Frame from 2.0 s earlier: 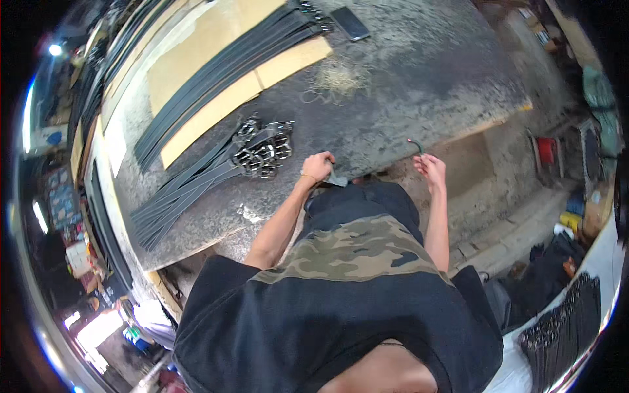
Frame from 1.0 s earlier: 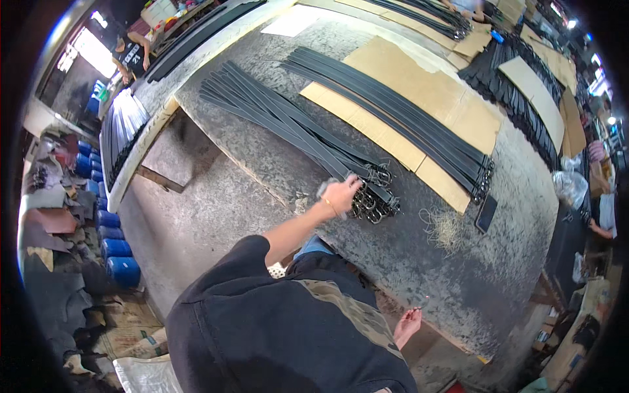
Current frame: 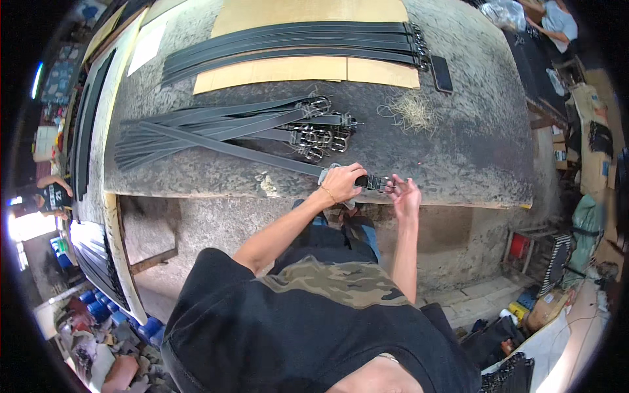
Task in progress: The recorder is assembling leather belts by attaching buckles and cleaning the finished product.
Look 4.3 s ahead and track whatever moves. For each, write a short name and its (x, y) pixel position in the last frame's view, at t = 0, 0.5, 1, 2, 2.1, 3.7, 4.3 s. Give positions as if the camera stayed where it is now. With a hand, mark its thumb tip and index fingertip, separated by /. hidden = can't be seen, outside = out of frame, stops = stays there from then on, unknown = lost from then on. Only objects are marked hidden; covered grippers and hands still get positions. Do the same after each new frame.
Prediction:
black leather belt with metal buckle: (251, 155) (291, 170) (309, 165) (312, 163) (310, 164) (320, 168) (309, 167)
gray cloth rag: (327, 177) (347, 178) (352, 177) (354, 179) (353, 179) (356, 178) (354, 191)
curved green incense stick with glowing tip: (392, 181) (416, 163) (420, 161) (406, 169) (403, 171) (393, 177) (409, 172)
left hand: (361, 188)/(365, 174) (381, 187)/(382, 171) (382, 181)/(383, 178) (382, 181)/(381, 178) (381, 181)/(380, 178) (380, 183)/(380, 182) (369, 168)/(368, 167)
right hand: (406, 176)/(400, 174) (415, 169)/(416, 164) (422, 170)/(423, 166) (412, 176)/(412, 173) (410, 176)/(410, 173) (397, 181)/(399, 179) (413, 177)/(415, 175)

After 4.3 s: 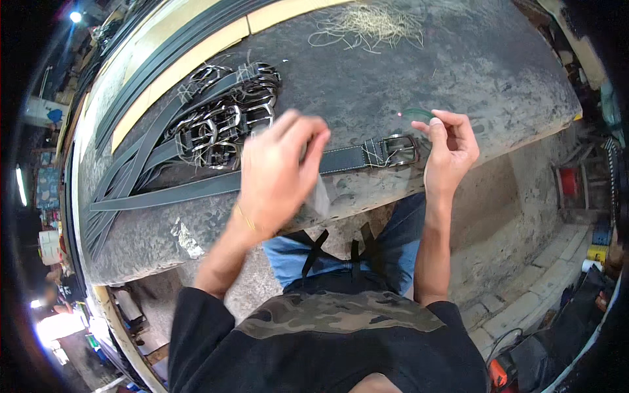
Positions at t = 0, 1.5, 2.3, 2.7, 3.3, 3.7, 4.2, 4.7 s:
gray cloth rag: (317, 195) (289, 188) (288, 191) (288, 192) (331, 181) (317, 61) (294, 143) (288, 146)
curved green incense stick with glowing tip: (421, 112) (393, 142) (386, 154) (385, 153) (430, 125) (440, 113) (440, 123) (402, 142)
left hand: (331, 133)/(326, 131) (351, 190)/(351, 181) unknown
right hand: (434, 120)/(434, 114) (402, 142)/(403, 141) (394, 157)/(399, 154) (395, 155)/(399, 154) (443, 132)/(443, 128) (452, 123)/(453, 119) (454, 126)/(453, 124) (413, 143)/(415, 145)

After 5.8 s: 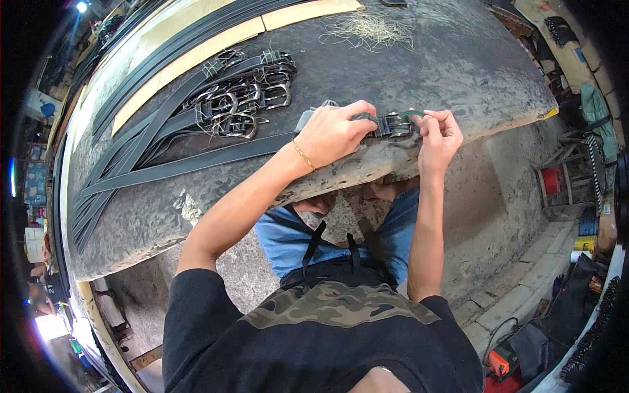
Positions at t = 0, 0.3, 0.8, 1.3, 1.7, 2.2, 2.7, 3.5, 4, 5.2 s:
gray cloth rag: (308, 119) (298, 128) (297, 129) (298, 130) (296, 129) (331, 47) (336, 115) (362, 128) (365, 128) (406, 118)
curved green incense stick with glowing tip: (414, 113) (385, 106) (373, 115) (371, 115) (372, 113) (424, 96) (447, 96) (468, 121) (496, 116) (521, 156)
left hand: (364, 132)/(370, 128) (354, 129)/(352, 125) (353, 131)/(352, 126) (353, 132)/(353, 125) (351, 129)/(351, 124) (356, 12)/(340, 10) (364, 140)/(373, 125) (370, 150)/(379, 138) (374, 153)/(380, 140) (387, 109)/(403, 102)
right hand: (426, 116)/(426, 118) (398, 109)/(399, 109) (389, 122)/(391, 119) (388, 123)/(392, 126) (391, 120)/(391, 119) (430, 105)/(431, 99) (446, 104)/(440, 100) (473, 134)/(474, 129) (501, 121)/(502, 120) (514, 163)/(517, 160)

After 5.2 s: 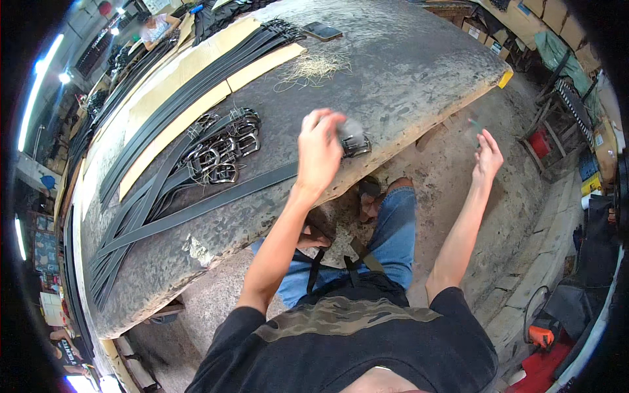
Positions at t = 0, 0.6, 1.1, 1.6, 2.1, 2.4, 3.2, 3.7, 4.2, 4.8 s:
black leather belt with metal buckle: (224, 197) (224, 197) (224, 197) (224, 197) (224, 197) (226, 201) (218, 194) (196, 193) (171, 98) (172, 91)
gray cloth rag: (349, 132) (427, 180) hidden hidden hidden (325, 242) (234, 230) (108, 263) (95, 181) (86, 175)
curved green incense stick with glowing tip: (478, 125) (514, 179) (448, 96) (426, 106) (417, 106) (410, 105) stops
left hand: (330, 130)/(341, 120) (421, 164)/(433, 163) (344, 224)/(357, 221) (345, 227)/(359, 223) (347, 239)/(349, 229) (353, 236)/(350, 223) (185, 207)/(206, 198) (93, 259)/(95, 254) (82, 170)/(85, 172) (68, 179)/(71, 179)
right hand: (477, 135)/(479, 131) (513, 182)/(518, 177) (452, 98)/(451, 92) (428, 110)/(421, 99) (387, 135)/(376, 114) (354, 164)/(344, 139) (359, 177)/(350, 151) (338, 103)/(320, 79) (287, 28)/(281, 20) outside

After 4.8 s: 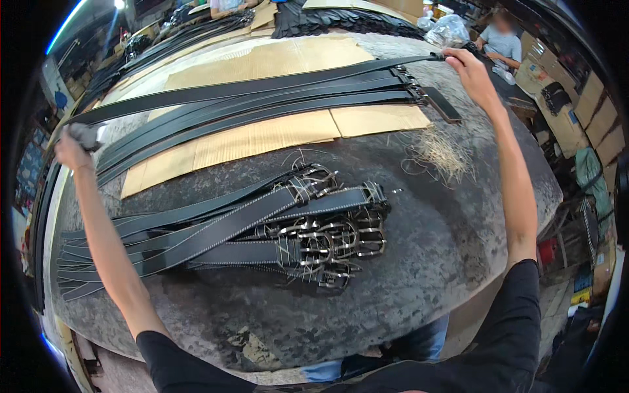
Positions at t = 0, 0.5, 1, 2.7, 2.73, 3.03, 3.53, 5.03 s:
black leather belt with metal buckle: (251, 86) (259, 301) (258, 258) (428, 309) stops
gray cloth rag: (85, 137) (77, 264) (116, 307) (448, 301) (447, 303) (448, 309) (451, 308) (425, 264)
curved green incense stick with glowing tip: (531, 259) (531, 259) (531, 259) (534, 249) (535, 250) (516, 249) (497, 261) (527, 246)
left hand: (60, 131)/(64, 132) (62, 230)/(47, 232) (100, 294)/(95, 300) (464, 265)/(462, 263) (464, 267)/(463, 264) (460, 275)/(463, 272) (459, 276)/(464, 272) (471, 224)/(453, 215)
right hand: (450, 57)/(446, 53) (482, 246)/(490, 257) (512, 218)/(513, 212) (517, 255)/(515, 248) (520, 255)/(518, 247) (502, 251)/(503, 245) (484, 262)/(487, 261) (508, 238)/(508, 234)

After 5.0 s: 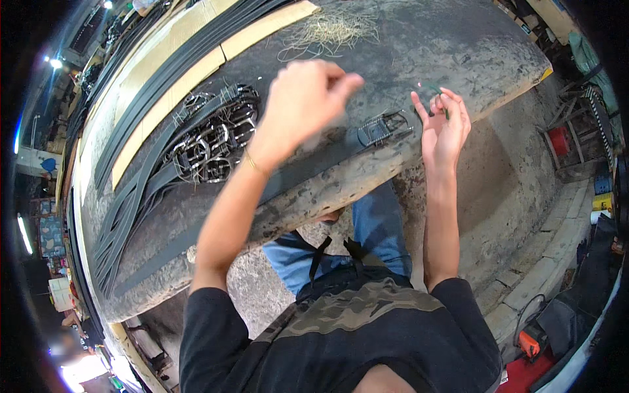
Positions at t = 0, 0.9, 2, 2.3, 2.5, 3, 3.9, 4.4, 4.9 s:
gray cloth rag: (311, 140) (317, 158) (331, 152) (331, 151) (331, 151) (332, 151) (340, 154) stops
curved green incense stick with glowing tip: (432, 87) (392, 113) (377, 118) (376, 119) (375, 119) (377, 118) (385, 130) stops
left hand: (355, 83)/(337, 81) (369, 152)/(365, 146) (369, 158)/(370, 149) (369, 158)/(370, 150) (369, 160)/(369, 149) (372, 157)/(368, 151) (373, 168)/(373, 162) stops
right hand: (445, 96)/(442, 91) (401, 114)/(400, 111) (387, 119)/(386, 113) (386, 119)/(385, 114) (386, 120)/(385, 114) (388, 118)/(387, 114) (396, 125)/(395, 122) stops

